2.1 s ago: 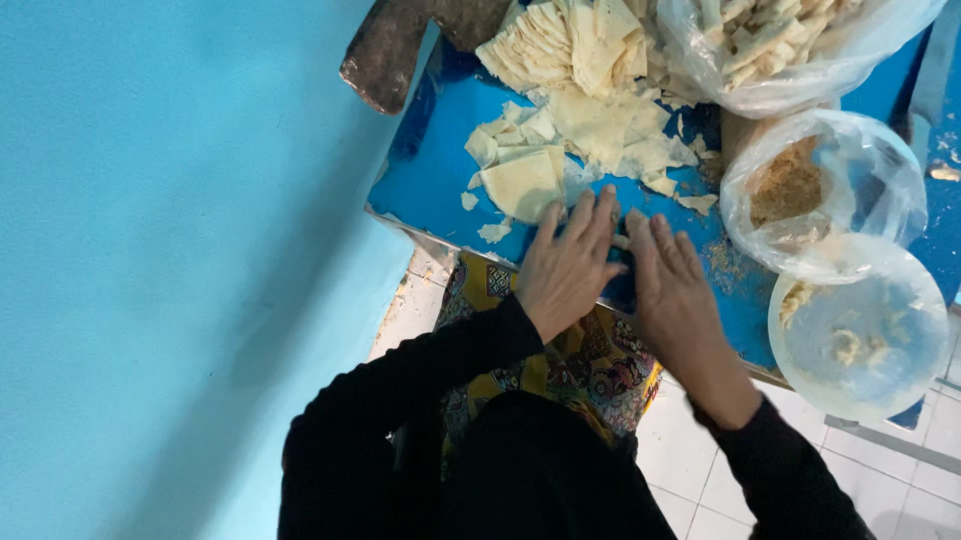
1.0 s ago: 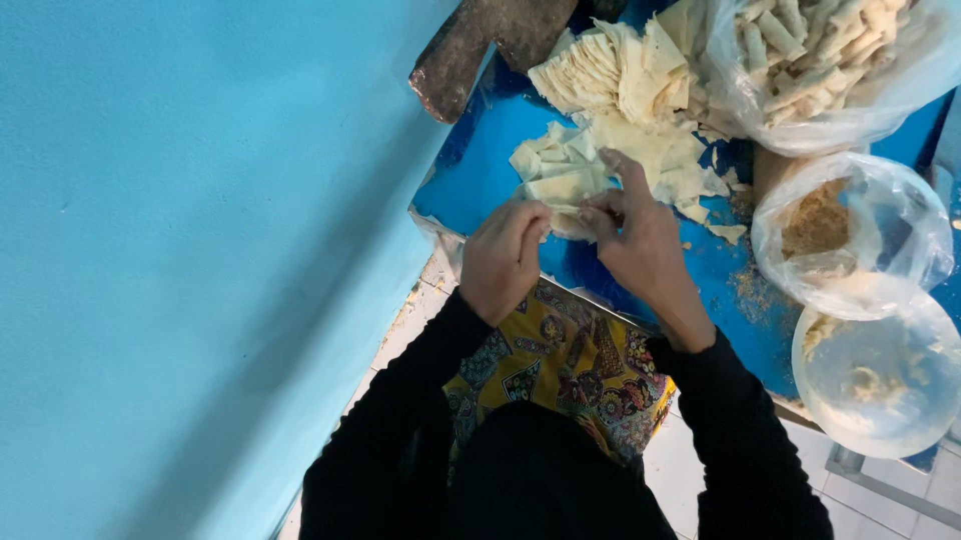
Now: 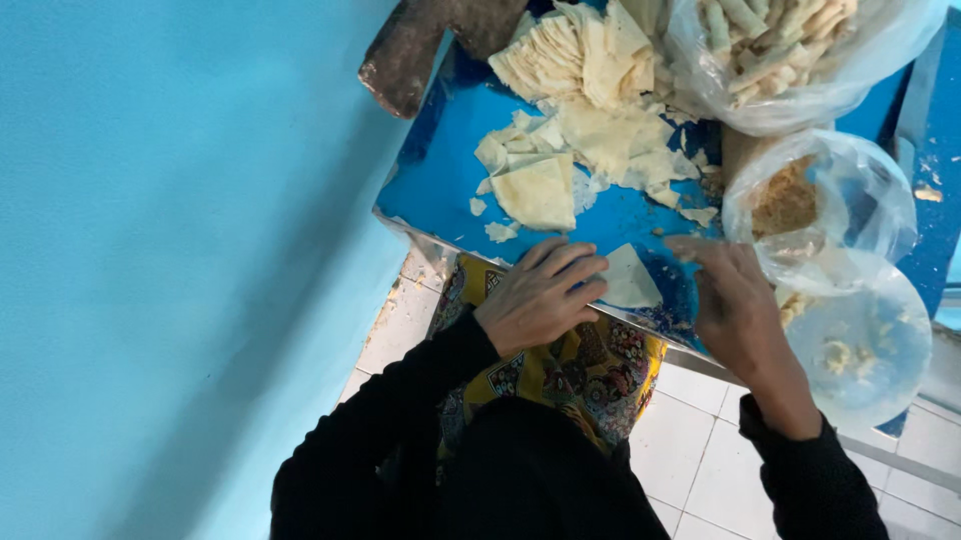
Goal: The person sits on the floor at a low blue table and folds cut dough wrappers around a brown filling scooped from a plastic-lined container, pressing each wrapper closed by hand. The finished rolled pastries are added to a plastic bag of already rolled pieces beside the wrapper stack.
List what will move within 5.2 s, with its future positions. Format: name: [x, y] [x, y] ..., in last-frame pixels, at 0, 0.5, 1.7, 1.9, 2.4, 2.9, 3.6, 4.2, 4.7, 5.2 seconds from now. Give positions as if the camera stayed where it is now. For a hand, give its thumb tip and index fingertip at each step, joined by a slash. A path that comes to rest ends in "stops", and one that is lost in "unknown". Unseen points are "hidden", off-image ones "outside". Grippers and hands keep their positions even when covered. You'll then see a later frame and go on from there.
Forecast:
left hand: [595, 320]/[597, 290] [595, 312]/[591, 296] [596, 310]/[594, 295] [597, 310]/[597, 291] [584, 295]/[571, 286] [588, 293]/[578, 292] [598, 314]/[604, 299] [607, 300]/[612, 283] [604, 281]/[602, 278] [598, 285]/[601, 272]
right hand: [702, 273]/[677, 250] [661, 263]/[628, 221] [768, 200]/[789, 176] [750, 183]/[776, 170] [632, 285]/[643, 262] [654, 298]/[665, 272] [658, 295]/[661, 255] [628, 292]/[625, 241] [633, 283]/[635, 233] [632, 289]/[638, 249]

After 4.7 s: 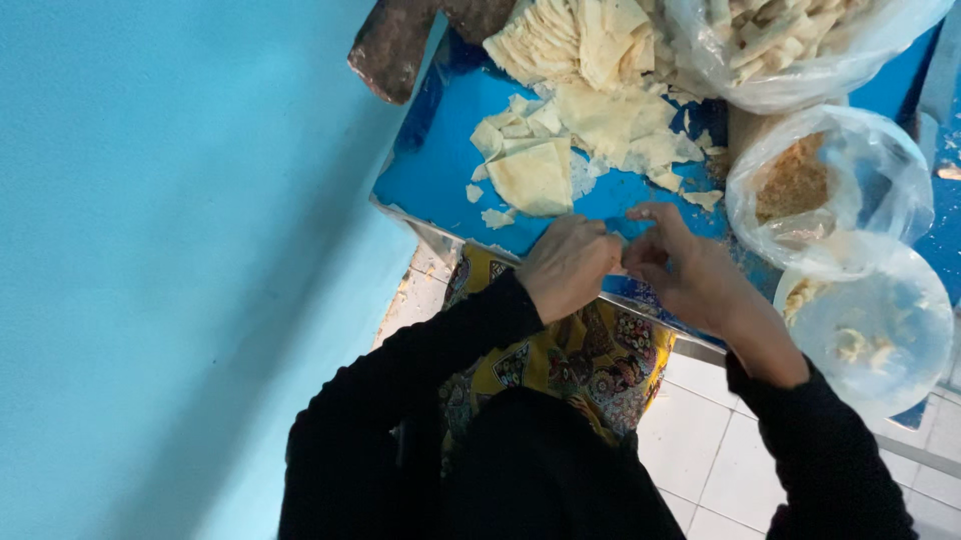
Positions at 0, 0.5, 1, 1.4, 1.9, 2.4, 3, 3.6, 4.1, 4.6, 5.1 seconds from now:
thin pale dough wrapper: hidden hidden hidden hidden [532, 173] [517, 176] [573, 133] [620, 258] stops
left hand: [605, 264]/[603, 261] [598, 267]/[600, 254] [605, 291]/[603, 244] [572, 257]/[555, 199] [520, 224]/[517, 183] [491, 204]/[500, 184] [511, 226]/[529, 191] [591, 299]/[595, 274] [598, 296]/[601, 279] [600, 296]/[597, 282] [588, 297]/[587, 282]
right hand: [633, 265]/[634, 213] [632, 271]/[638, 229] [641, 291]/[635, 244] [619, 247]/[632, 189] [562, 201]/[571, 124] [537, 199]/[536, 137] [594, 155]/[611, 108] [681, 264]/[654, 229] [635, 275]/[615, 226] [753, 256]/[721, 236] [768, 179]/[796, 162]

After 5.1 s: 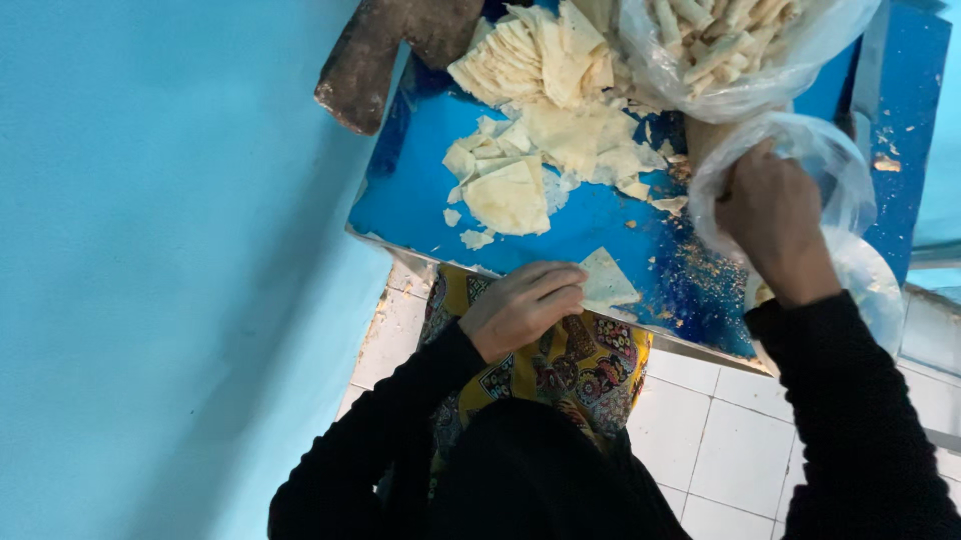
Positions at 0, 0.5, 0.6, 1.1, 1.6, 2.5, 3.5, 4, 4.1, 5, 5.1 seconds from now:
thin pale dough wrapper: [604, 280] [594, 267] [596, 273] [596, 279] [599, 284] [606, 274] [606, 270] [607, 265] [611, 267] [599, 250] [640, 208]
left hand: [575, 315]/[574, 300] [573, 307]/[575, 296] [580, 306]/[577, 292] [575, 301]/[575, 290] [575, 321]/[581, 303] [581, 292]/[585, 290] [588, 272]/[587, 268] [582, 281]/[590, 268] [588, 283]/[590, 269] [521, 223]/[510, 185] [500, 221]/[492, 187]
right hand: [730, 187]/[754, 170] [594, 293]/[594, 274] [608, 310]/[600, 279] [630, 330]/[621, 295] [622, 306]/[623, 285] [610, 299]/[626, 252] [620, 282]/[622, 238] [624, 285]/[629, 237] [624, 281]/[629, 244] [613, 253]/[622, 200] [666, 204]/[674, 152]

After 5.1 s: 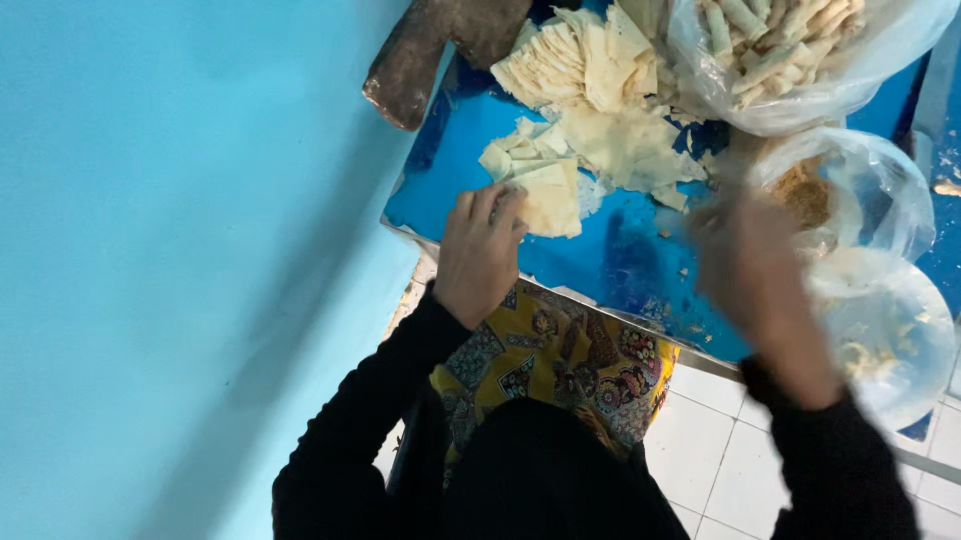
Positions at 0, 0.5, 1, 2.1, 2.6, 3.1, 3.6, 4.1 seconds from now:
thin pale dough wrapper: [548, 198] [536, 197] [584, 159] [612, 287] [612, 287] [623, 294] stops
left hand: [527, 227]/[521, 192] [513, 190]/[511, 176] [538, 236]/[543, 213] [757, 364]/[741, 328] [798, 367]/[776, 320] [606, 333]/[607, 308] [587, 318]/[601, 306] [587, 319]/[600, 309]
right hand: [698, 220]/[711, 167] [548, 219]/[558, 165] [590, 193]/[599, 147] [852, 351]/[822, 305] [871, 383]/[836, 354] [675, 318]/[656, 281] [658, 292]/[637, 245] [658, 299]/[629, 255]

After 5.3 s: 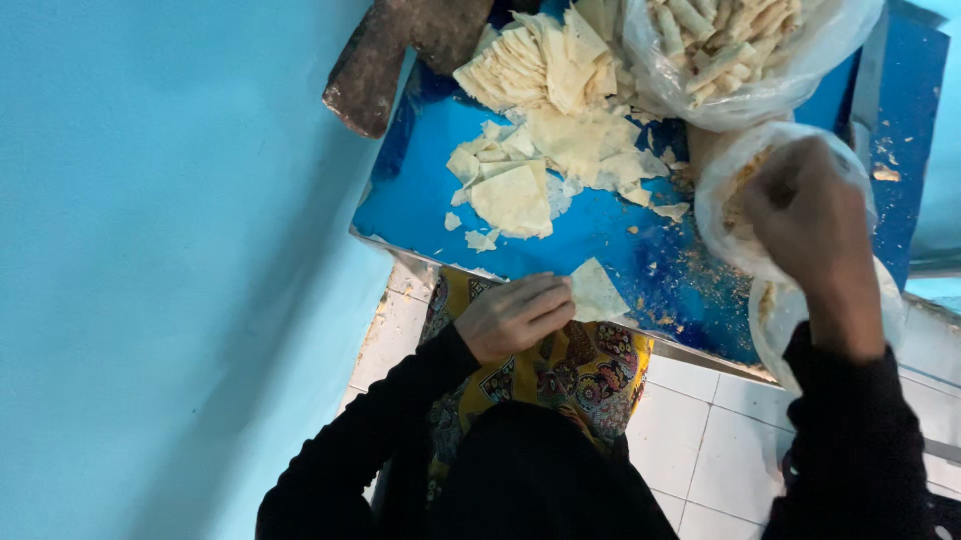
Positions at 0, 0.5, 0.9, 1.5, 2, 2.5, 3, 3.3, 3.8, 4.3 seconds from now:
thin pale dough wrapper: [593, 293] [589, 287] [586, 290] [589, 284] [591, 280] [593, 274] [595, 270] [595, 273] [604, 250] hidden
left hand: [557, 316]/[567, 305] [570, 318]/[569, 300] [557, 315]/[566, 300] [571, 315]/[580, 300] [572, 317]/[579, 300] [572, 281]/[570, 274] [572, 292]/[575, 279] [575, 303]/[566, 275] [517, 246]/[510, 215] [488, 235]/[498, 202]
right hand: [742, 186]/[770, 181] [611, 332]/[604, 297] [632, 330]/[615, 309] [601, 327]/[609, 286] [603, 314]/[605, 271] [603, 287]/[604, 244] [610, 287]/[615, 250] [609, 309]/[607, 268] [628, 250]/[639, 202] [530, 229]/[527, 173]

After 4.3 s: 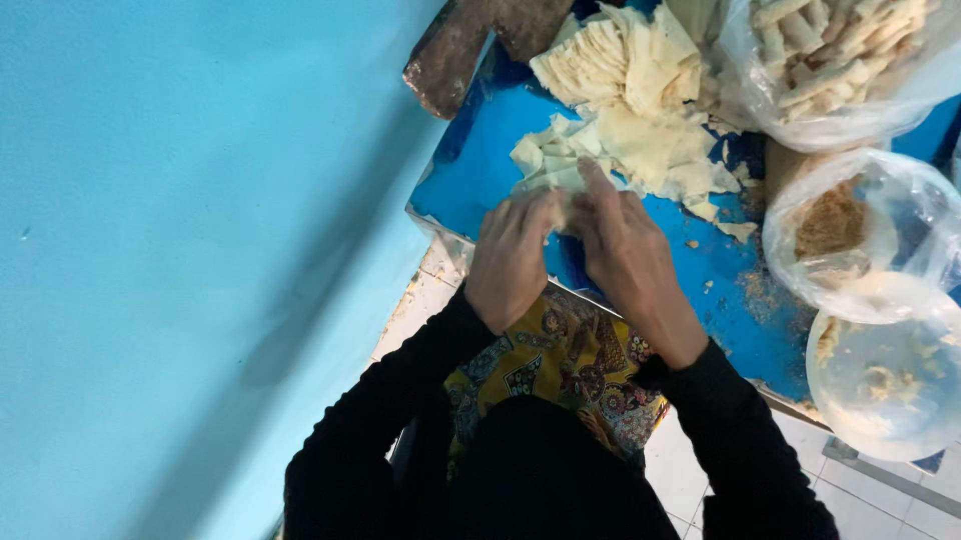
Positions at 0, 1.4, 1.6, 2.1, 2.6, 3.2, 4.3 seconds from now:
thin pale dough wrapper: [563, 198] [630, 286] [630, 286] [630, 286] [638, 289] [638, 292] [634, 277]
left hand: [538, 228]/[554, 195] [702, 393]/[738, 379] [780, 396]/[817, 385] [741, 405]/[782, 395] [621, 328]/[640, 313] [607, 319]/[613, 303] [608, 316]/[613, 302]
right hand: [582, 226]/[589, 168] [905, 422]/[889, 374] [877, 412]/[861, 376] [907, 395]/[867, 364] [669, 309]/[645, 258] [824, 287]/[794, 255] [630, 308]/[637, 287]

